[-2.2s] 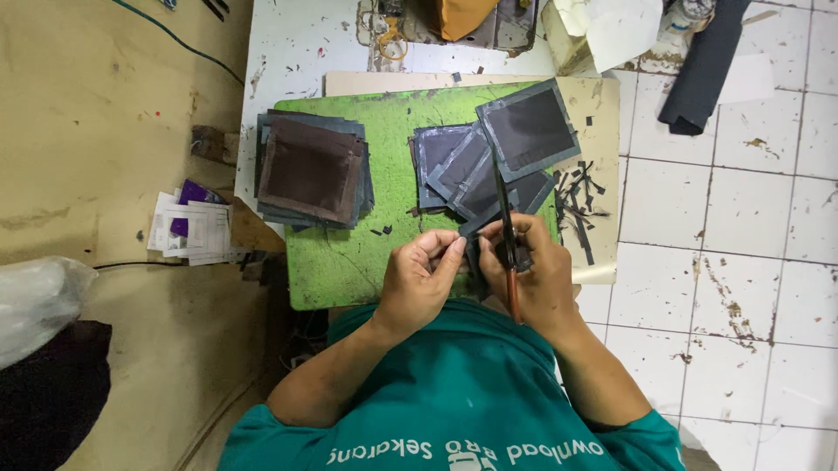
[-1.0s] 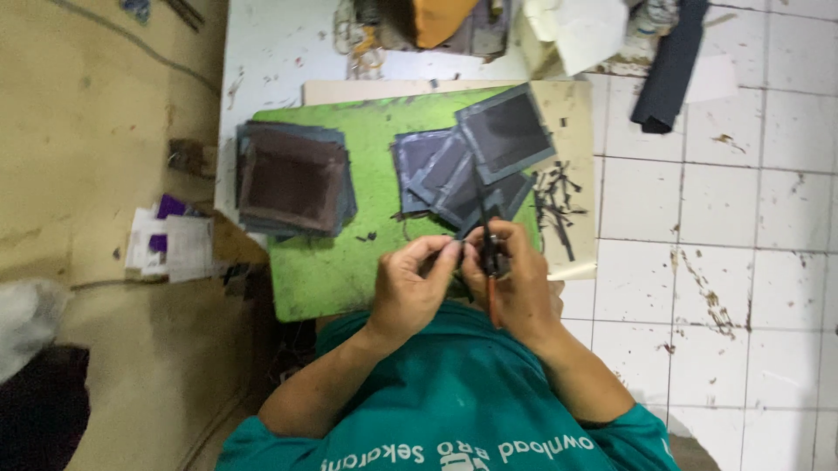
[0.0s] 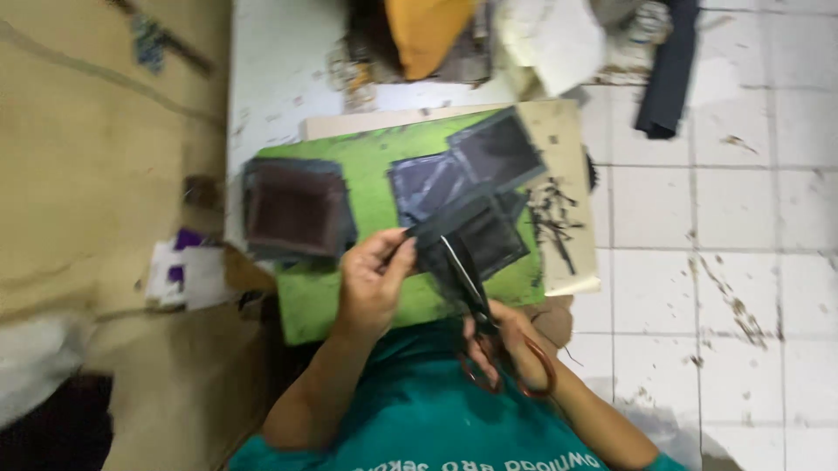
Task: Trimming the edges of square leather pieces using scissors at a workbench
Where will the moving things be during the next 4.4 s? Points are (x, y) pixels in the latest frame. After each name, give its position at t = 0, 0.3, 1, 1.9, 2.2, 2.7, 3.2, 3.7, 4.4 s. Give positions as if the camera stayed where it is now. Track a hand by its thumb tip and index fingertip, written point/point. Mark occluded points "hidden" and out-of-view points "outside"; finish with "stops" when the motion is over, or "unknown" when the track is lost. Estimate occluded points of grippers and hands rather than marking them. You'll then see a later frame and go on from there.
large scissors with red-brown handles: (482, 321) (471, 333) (472, 325) (580, 242) (568, 238) (572, 254) (570, 257) (553, 266) (576, 295)
black leather square with grey border: (471, 235) (479, 242) (484, 249) (490, 283) (495, 277) (498, 279) (495, 281) (352, 227) (278, 212)
thin dark leather offcut strip: hidden hidden hidden hidden hidden (591, 199) (588, 202) (465, 297) (465, 297)
left hand: (414, 246)/(418, 241) (420, 252)/(429, 251) (426, 258)/(437, 260) (436, 259)/(448, 267) (442, 251)/(455, 246) (455, 255)/(463, 243) (456, 258)/(462, 249) (298, 215)/(300, 211) (461, 294)/(450, 294)
right hand: (508, 321)/(465, 335) (505, 328)/(460, 357) (511, 316)/(459, 347) (530, 263)/(551, 241) (518, 254)/(546, 241) (519, 262)/(549, 254) (518, 263)/(550, 254) (523, 278)/(536, 269) (548, 305)/(553, 295)

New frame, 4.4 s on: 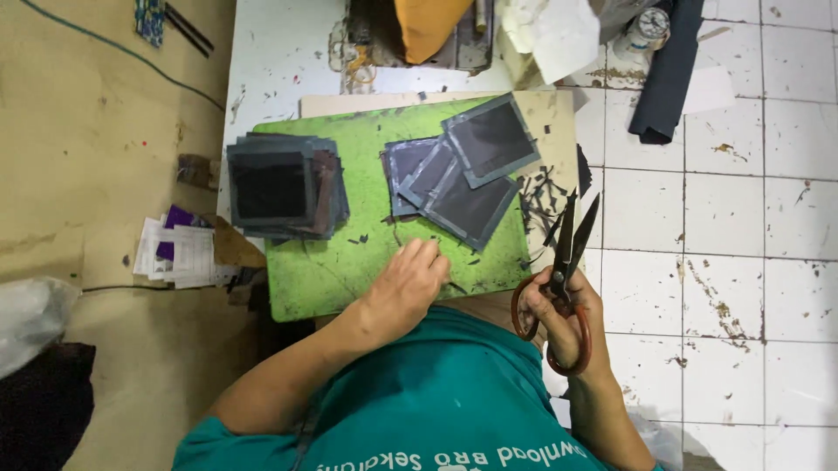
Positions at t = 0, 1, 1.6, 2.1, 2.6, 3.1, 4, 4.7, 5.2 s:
large scissors with red-brown handles: (559, 280) (584, 289) (548, 284) (547, 288) (569, 295) (561, 290) (601, 231) (543, 202) (481, 253)
dark leather square with grey border: (491, 139) (491, 139) (491, 139) (491, 139) (491, 139) (491, 139) (511, 126) (458, 225) (446, 216)
thin dark leather offcut strip: (454, 287) (536, 197) hidden hidden hidden hidden hidden hidden hidden
left hand: (447, 279)/(437, 278) (510, 223)/(533, 191) (379, 239)/(375, 235) (429, 254)/(427, 253) (497, 161)/(496, 162) (537, 165)/(522, 168) (511, 132)/(498, 119) (419, 269)/(424, 258) (428, 259)/(432, 250)
right hand: (532, 290)/(537, 280) (593, 297)/(563, 295) (546, 294)/(527, 292) (540, 301)/(525, 298) (557, 305)/(543, 304) (546, 293)/(533, 298) (549, 244)/(563, 239) (498, 212)/(524, 204) (441, 250)/(459, 236)

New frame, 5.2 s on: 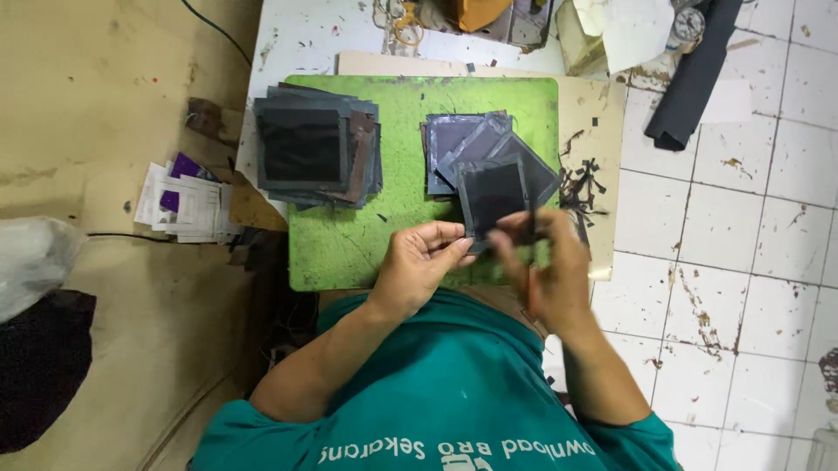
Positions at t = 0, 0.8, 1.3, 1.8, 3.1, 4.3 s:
large scissors with red-brown handles: (533, 242) (514, 250) (513, 279) (497, 296) (590, 241) (587, 183)
dark leather square with grey border: (495, 199) (497, 197) (496, 192) (499, 186) (519, 226) (514, 234)
left hand: (466, 241)/(469, 232) (483, 244)/(487, 251) (469, 225)/(466, 223) (472, 223)/(475, 228) (531, 285)/(527, 273) (464, 230)/(466, 222)
right hand: (488, 234)/(512, 222) (494, 245)/(503, 242) (534, 287)/(491, 296) (529, 289)/(475, 313) (529, 243)/(553, 223) (541, 201)/(561, 185)

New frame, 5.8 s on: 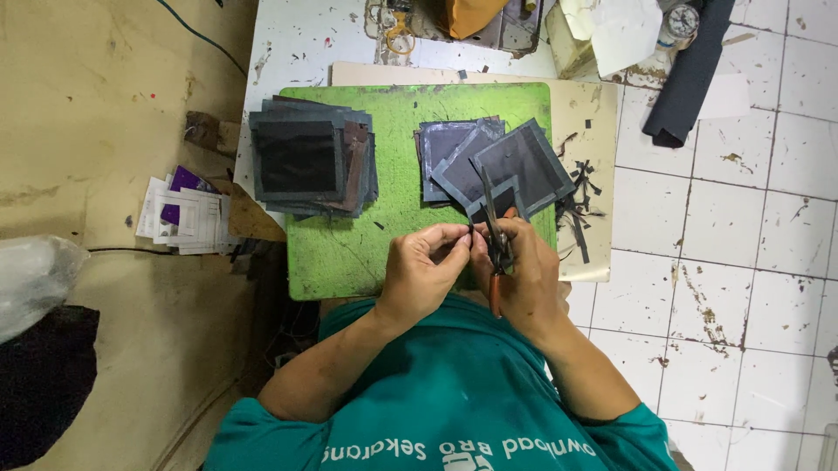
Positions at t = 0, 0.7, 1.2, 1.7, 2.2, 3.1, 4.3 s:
large scissors with red-brown handles: (495, 242) (520, 226) (523, 224) (538, 237) (487, 313) (492, 304) (502, 314)
dark leather square with grey border: (494, 209) (490, 213) (490, 213) (496, 224) (510, 229) (520, 232) (493, 214)
left hand: (467, 240)/(475, 233) (468, 230)/(480, 238) (466, 232)/(476, 235) (451, 222)/(460, 225) (454, 228)/(468, 232) (469, 236)/(471, 254) (458, 239)/(449, 207)
right hand: (480, 235)/(484, 233) (482, 237)/(498, 225) (489, 235)/(502, 221) (493, 253)/(505, 243) (519, 319)/(470, 338) (526, 308)/(471, 327) (537, 312)/(482, 340)

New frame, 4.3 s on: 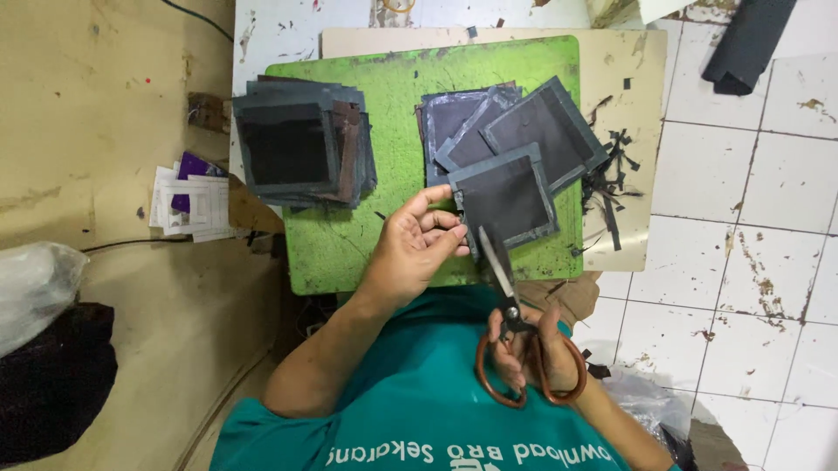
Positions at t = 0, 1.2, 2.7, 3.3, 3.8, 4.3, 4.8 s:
large scissors with red-brown handles: (512, 313) (515, 307) (518, 289) (516, 289) (513, 290) stops
dark leather square with grey border: (504, 200) (504, 180) (520, 192) (522, 191) (518, 193) stops
left hand: (463, 230)/(455, 191) (467, 215)/(468, 201) (475, 217)/(481, 205) (473, 220)/(477, 208) (473, 220)/(478, 210) (466, 207)/(475, 210) (458, 208)/(469, 211)
right hand: (551, 312)/(490, 338) (553, 307)/(493, 333) (529, 288)/(498, 313) (529, 293)/(499, 324) (527, 294)/(497, 315) (521, 300)/(493, 315) (523, 297)/(491, 321)

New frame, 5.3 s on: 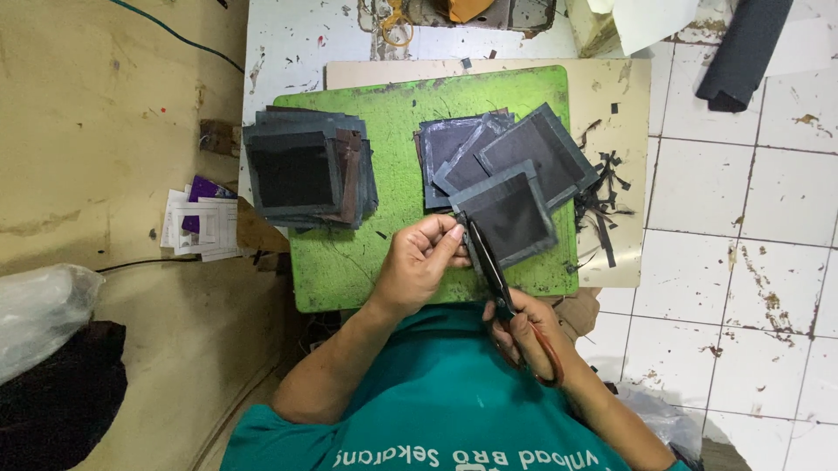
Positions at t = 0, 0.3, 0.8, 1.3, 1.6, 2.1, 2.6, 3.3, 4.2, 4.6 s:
large scissors with red-brown handles: (503, 302) (505, 307) (499, 300) (513, 303) (545, 285) (467, 257) (564, 231) (538, 252) (569, 230) (507, 247)
left hand: (460, 229)/(469, 233) (457, 230)/(467, 234) (461, 231)/(472, 236) (461, 232)/(471, 238) (456, 236)/(466, 236) (460, 258)/(460, 236) (455, 232)/(464, 226) (456, 232)/(463, 225) (452, 228)/(461, 229) (468, 244)/(478, 241)
right hand: (511, 308)/(485, 321) (520, 312)/(485, 324) (511, 307)/(481, 328) (551, 311)/(495, 325) (557, 287)/(521, 293) (475, 275)/(474, 246) (534, 225)/(550, 212) (525, 270)/(531, 229) (546, 229)/(562, 219) (479, 252)/(495, 234)

